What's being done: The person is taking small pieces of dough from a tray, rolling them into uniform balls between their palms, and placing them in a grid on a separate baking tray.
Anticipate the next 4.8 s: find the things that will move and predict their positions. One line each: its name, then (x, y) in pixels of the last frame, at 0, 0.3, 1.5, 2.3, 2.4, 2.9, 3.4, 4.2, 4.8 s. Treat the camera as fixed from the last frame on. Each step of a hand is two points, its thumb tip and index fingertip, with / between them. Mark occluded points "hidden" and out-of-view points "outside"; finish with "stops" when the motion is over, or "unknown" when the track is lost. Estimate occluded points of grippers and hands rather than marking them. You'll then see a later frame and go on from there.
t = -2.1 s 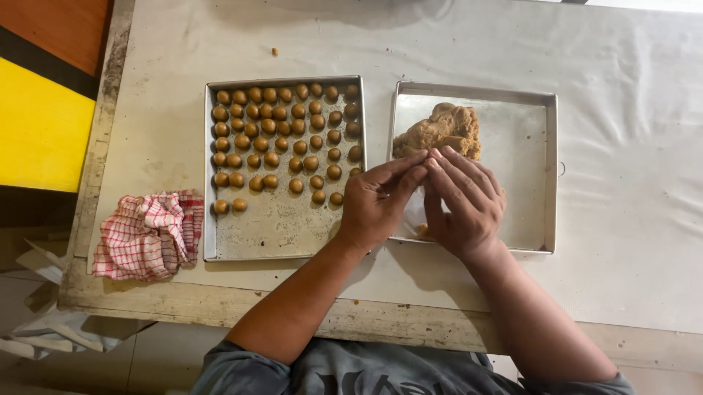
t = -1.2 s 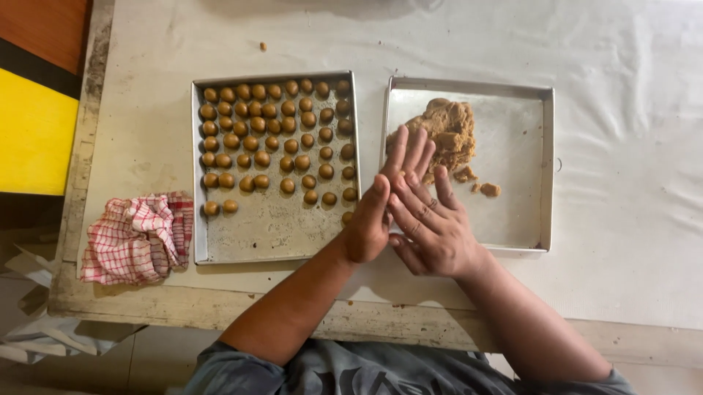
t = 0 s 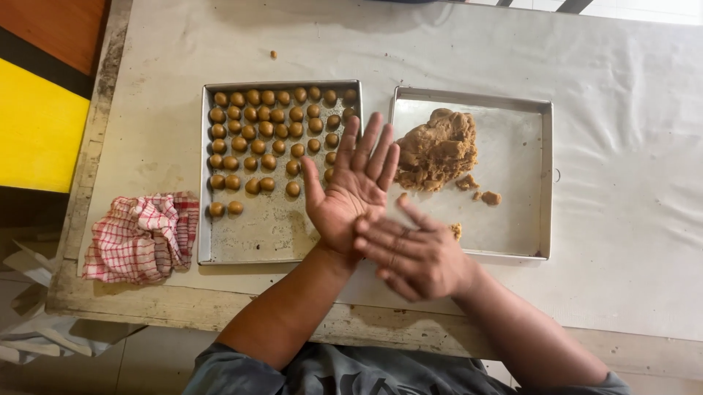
small brown dough ball: (364, 228) (368, 224) (386, 211) (387, 220) (390, 221) (381, 210) (371, 217) (399, 239) (425, 204)
left hand: (300, 158)/(353, 117) (307, 160)/(369, 121) (303, 164)/(375, 124) (325, 162)/(392, 134) (326, 163)/(397, 135) (310, 165)/(373, 128) (292, 161)/(355, 122) (330, 161)/(386, 140) (329, 164)/(372, 145)
right hand: (379, 274)/(352, 241) (382, 265)/(359, 226) (394, 252)/(376, 216) (386, 232)/(380, 220) (384, 228)/(387, 210) (390, 252)/(370, 212) (389, 240)/(374, 222) (384, 246)/(392, 228) (547, 231)/(569, 239)

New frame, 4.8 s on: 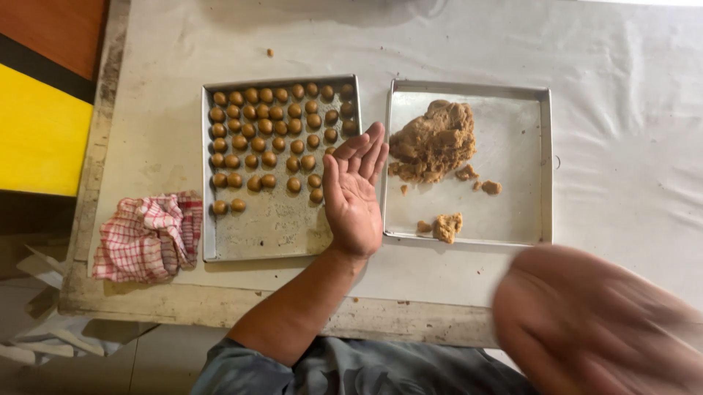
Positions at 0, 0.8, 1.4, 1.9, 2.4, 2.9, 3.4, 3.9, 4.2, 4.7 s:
small brown dough ball: (423, 200) (452, 159) (450, 163) (376, 218) (400, 214) (368, 212) (390, 216) (371, 209) (389, 206) (388, 212)
left hand: (327, 163)/(368, 143) (380, 171)/(412, 165) (417, 182)/(424, 162) (333, 152)/(395, 126) (321, 167)/(382, 125) (304, 152)/(358, 108) (340, 163)/(411, 133) (303, 157)/(366, 119) (326, 159)/(392, 135) (353, 157)/(408, 143)
right hand: (541, 219)/(563, 226) (461, 168)/(462, 151) (461, 162)/(462, 150) (384, 246)/(363, 217) (389, 249)/(375, 195) (389, 254)/(365, 214) (377, 255)/(357, 206) (389, 251)/(365, 213) (396, 249)/(373, 212) (395, 254)/(375, 210)

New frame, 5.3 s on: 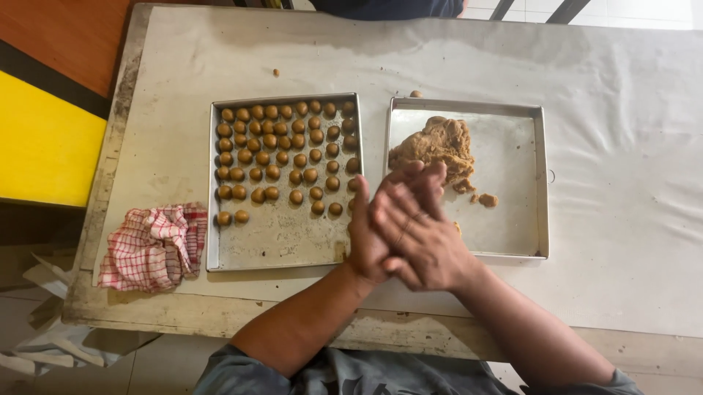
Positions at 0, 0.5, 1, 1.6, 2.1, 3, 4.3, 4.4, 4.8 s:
left hand: (354, 171)/(411, 152) (343, 171)/(397, 144) (322, 167)/(373, 137) (352, 152)/(407, 135) (400, 184)/(438, 162) (364, 201)/(410, 173) (342, 207)/(419, 180) (346, 210)/(426, 185) (376, 209)/(456, 156)
right hand: (386, 262)/(373, 209) (383, 264)/(364, 220) (393, 261)/(369, 217) (381, 258)/(366, 213) (364, 245)/(345, 178) (374, 263)/(360, 223) (375, 344)/(349, 261) (360, 368)/(334, 282) (368, 362)/(315, 297)

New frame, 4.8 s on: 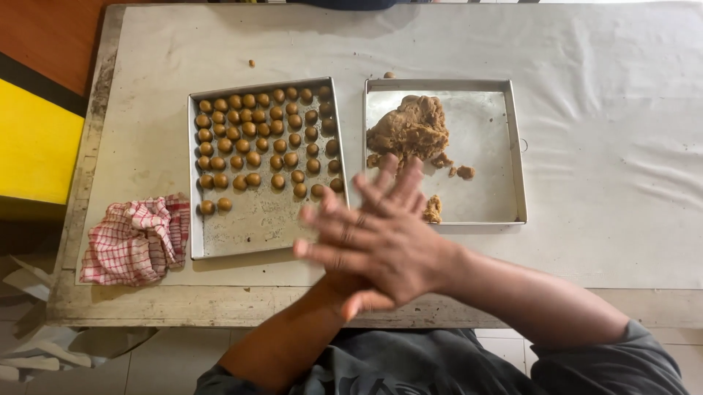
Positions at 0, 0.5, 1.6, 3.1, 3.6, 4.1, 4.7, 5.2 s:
small piece of brown dough: (466, 172) (466, 172) (466, 172) (466, 172) (466, 172) (466, 172) (448, 161) (437, 159)
left hand: (352, 174)/(425, 117) (305, 183)/(367, 143) (301, 183)/(366, 148) (327, 215)/(324, 200) (311, 227)/(296, 205) (324, 274)/(341, 276) (414, 241)/(404, 262) (388, 169)/(406, 204)
right hand: (356, 326)/(299, 268) (363, 313)/(305, 255) (328, 349)/(247, 270) unknown

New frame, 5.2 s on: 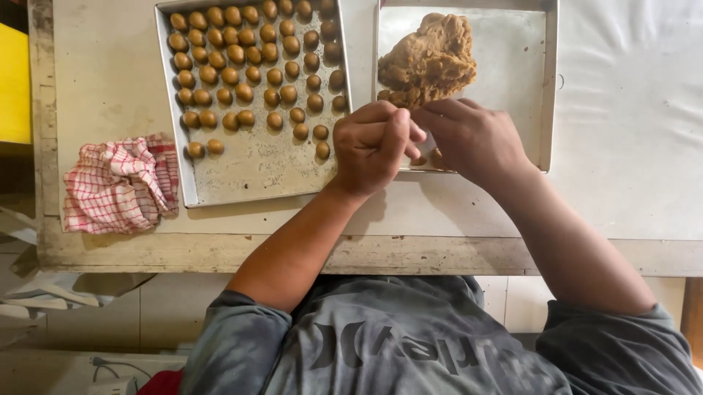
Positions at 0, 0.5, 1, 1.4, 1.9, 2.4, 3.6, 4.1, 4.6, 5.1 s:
small piece of brown dough: (456, 102) (443, 99) (437, 76) (436, 104) (442, 102) (448, 99) (449, 111) (439, 114) (396, 125) (385, 132)
left hand: (402, 116)/(420, 158) (435, 104)/(432, 72) (442, 98)/(437, 80) (443, 116)/(436, 111) (442, 119)/(438, 106) (443, 122)/(439, 99) (436, 120)/(432, 110) (430, 130)/(441, 116) (337, 87)/(388, 39) (320, 88)/(394, 46)
right hand: (435, 124)/(417, 121) (454, 106)/(448, 105) (446, 108)/(451, 74) (447, 111)/(446, 106) (452, 102)/(448, 88) (455, 91)/(459, 67) (438, 121)/(441, 98) (465, 102)/(454, 87) (394, 173)/(380, 110) (383, 178)/(371, 128)

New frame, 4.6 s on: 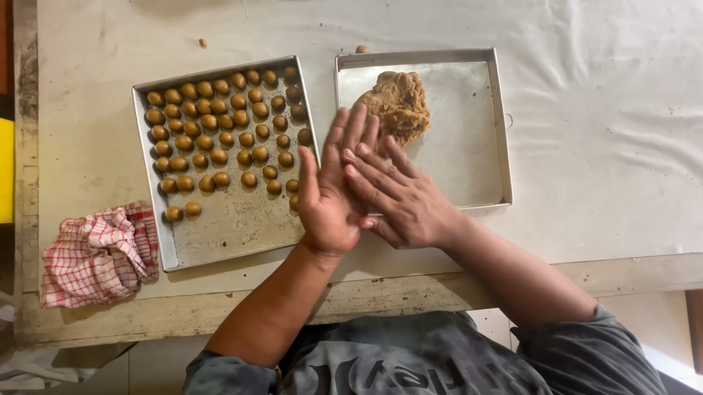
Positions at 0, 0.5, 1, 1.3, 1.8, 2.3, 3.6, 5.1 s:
small piece of brown dough: (358, 181) (349, 187) (340, 195) (343, 193) (343, 189) (337, 208) (348, 196) (343, 208)
left hand: (301, 151)/(344, 104) (285, 154)/(347, 113) (250, 155)/(307, 103) (277, 155)/(348, 116) (245, 155)/(304, 102) (262, 152)/(320, 109) (295, 158)/(353, 118) (261, 155)/(322, 115)
right hand: (362, 225)/(342, 168) (355, 227)/(338, 182) (353, 233)/(331, 200) (350, 228)/(327, 187) (354, 219)/(336, 186) (356, 245)/(330, 222) (344, 235)/(317, 194) (364, 242)/(338, 219)

